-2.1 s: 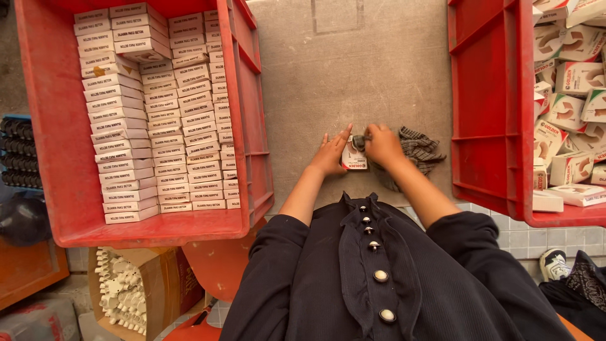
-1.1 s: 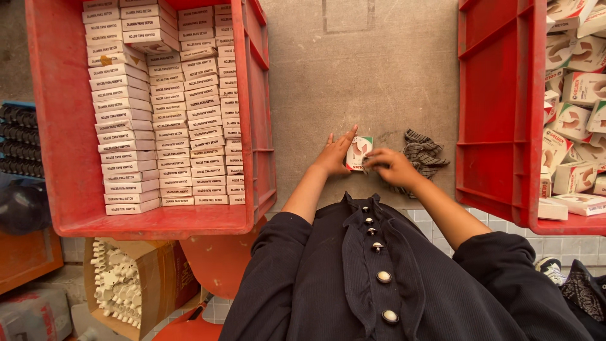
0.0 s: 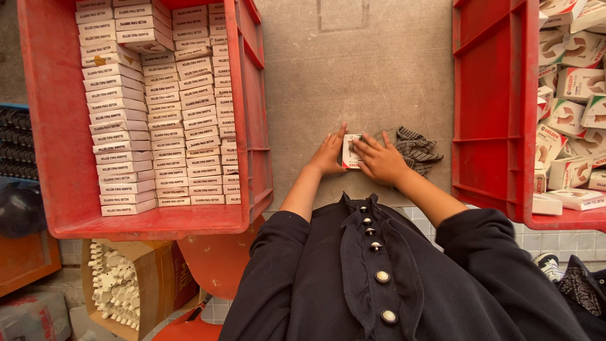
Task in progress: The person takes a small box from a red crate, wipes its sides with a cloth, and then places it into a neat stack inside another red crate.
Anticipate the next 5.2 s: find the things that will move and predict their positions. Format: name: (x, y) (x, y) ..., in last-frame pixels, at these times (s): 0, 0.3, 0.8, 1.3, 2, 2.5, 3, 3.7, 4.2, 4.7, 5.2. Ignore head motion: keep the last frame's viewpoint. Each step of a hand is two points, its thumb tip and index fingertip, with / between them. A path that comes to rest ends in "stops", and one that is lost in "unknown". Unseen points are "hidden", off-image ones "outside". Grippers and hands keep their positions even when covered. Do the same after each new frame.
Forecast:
small white printed box: (354, 152) (355, 150) (354, 149) (355, 149) (355, 151) (355, 149) (351, 147) (343, 147) stops
dark striped cloth: (412, 152) (411, 156) (412, 154) (410, 157) (410, 158) (409, 159) (405, 158) (402, 156) (405, 151) (391, 154) (399, 150)
left hand: (344, 172)/(343, 123) (346, 171)/(341, 121) (347, 171)/(338, 119) (346, 171)/(339, 120) (347, 173)/(341, 121) (346, 171)/(340, 121) (352, 170)/(347, 116) (345, 170)/(331, 118) stops
right hand: (355, 164)/(350, 147) (353, 181)/(342, 164) (353, 178)/(343, 161) (352, 184)/(345, 166) (354, 164)/(356, 144) (344, 170)/(337, 153) (383, 157)/(372, 145) (345, 178)/(336, 159) (348, 173)/(342, 149) (359, 128)/(356, 115) (341, 153)/(336, 151)

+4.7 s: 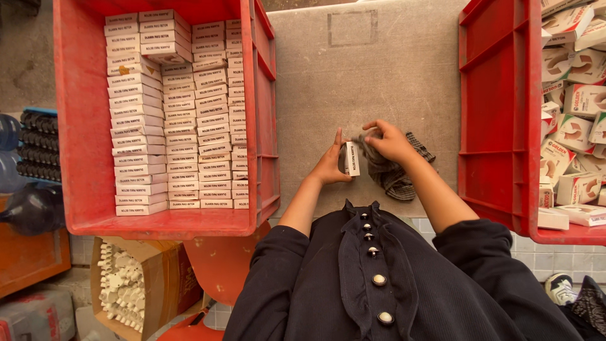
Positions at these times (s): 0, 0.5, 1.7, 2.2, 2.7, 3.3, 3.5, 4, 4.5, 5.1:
small white printed box: (351, 158) (348, 160) (349, 163) (346, 163) (344, 163) (342, 164) (345, 161) (335, 147) (331, 120) (176, 77)
dark striped cloth: (398, 167) (406, 163) (399, 170) (407, 162) (401, 158) (399, 159) (396, 163) (397, 161) (389, 155) (389, 155)
left hand: (350, 180)/(338, 128) (349, 180)/(339, 130) (349, 188)/(355, 135) (344, 188)/(344, 140) (337, 187)/(335, 137) (337, 186)/(333, 135) (337, 184)/(333, 136) (349, 170)/(307, 133) (338, 164)/(298, 122) (165, 78)/(157, 82)
right hand: (367, 140)/(364, 128) (349, 163)/(344, 161) (378, 147)/(381, 141) (357, 182)/(346, 174) (343, 173)/(332, 161) (348, 166)/(332, 150) (353, 185)/(332, 176) (369, 164)/(374, 147) (357, 134)/(346, 116) (170, 66)/(182, 66)

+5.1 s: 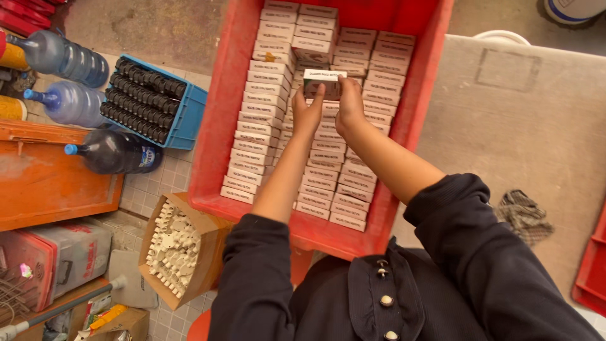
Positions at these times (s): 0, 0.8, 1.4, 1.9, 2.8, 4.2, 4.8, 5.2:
small white printed box: (324, 83) (315, 65) (316, 64) (310, 62) stops
small white printed box: hidden hidden hidden hidden hidden (457, 213) (469, 221) (476, 221)
dark striped cloth: (523, 218) (523, 218) (523, 218) (523, 218) (523, 218) (523, 218) (552, 235) (538, 231)
left hand: (326, 86)/(307, 84) (317, 70)/(298, 62) (322, 67)/(300, 70) (589, 103)/(562, 53) outside (475, 232)/(438, 221) (448, 237)/(472, 193) (459, 241)/(479, 194)
right hand: (340, 77)/(344, 77) (332, 58)/(342, 62) (365, 51)/(362, 65) outside/(571, 77) outside (466, 213)/(461, 194) (511, 221)/(504, 203) (491, 245)/(473, 230)

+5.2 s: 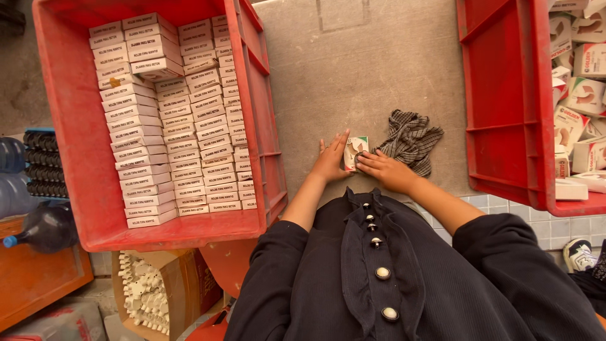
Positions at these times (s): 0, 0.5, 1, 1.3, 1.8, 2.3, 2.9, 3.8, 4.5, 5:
right hand: (377, 169)/(356, 163) (379, 165)/(354, 164) (368, 166)/(345, 164) (365, 171)/(343, 165) (369, 168)/(347, 163) (364, 167)/(346, 162) (385, 172)/(356, 174) (365, 170)/(343, 167) (357, 168)/(338, 163) (362, 173)/(348, 170)

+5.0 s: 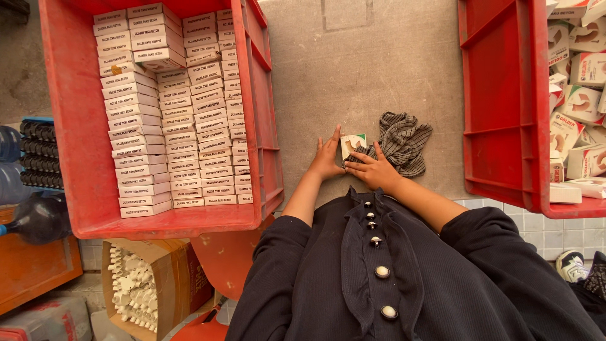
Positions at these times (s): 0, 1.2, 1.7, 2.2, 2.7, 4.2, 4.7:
right hand: (359, 171)/(345, 169) (364, 169)/(342, 162) (382, 146)/(368, 133) (377, 162)/(351, 155) (375, 162)/(348, 156) (372, 179)/(353, 164) (369, 177)/(352, 174)

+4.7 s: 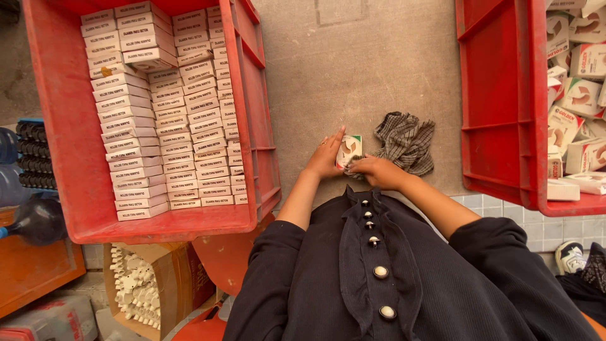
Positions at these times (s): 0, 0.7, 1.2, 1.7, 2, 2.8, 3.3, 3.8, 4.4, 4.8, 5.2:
small white printed box: (349, 152) (348, 154) (346, 153) (346, 152) (347, 151) (351, 149) (356, 141) (361, 141) (362, 142) (350, 149) (349, 149)
left hand: (342, 173)/(344, 126) (343, 175)/(339, 124) (343, 174)/(336, 123) (344, 175)/(333, 123) (345, 174)/(333, 122) (346, 172)/(334, 122) (359, 165)/(349, 110) (362, 163)/(350, 110) (360, 167)/(369, 114) (343, 169)/(345, 120) (343, 172)/(343, 122)
right hand: (366, 174)/(349, 172) (359, 154)/(341, 141) (349, 152)/(335, 144) (352, 153)/(334, 143) (349, 163)/(335, 154) (373, 167)/(357, 167) (373, 149)/(351, 146) (378, 149)/(357, 146) (400, 155)/(378, 149) (365, 147)/(346, 138) (375, 158)/(357, 158)

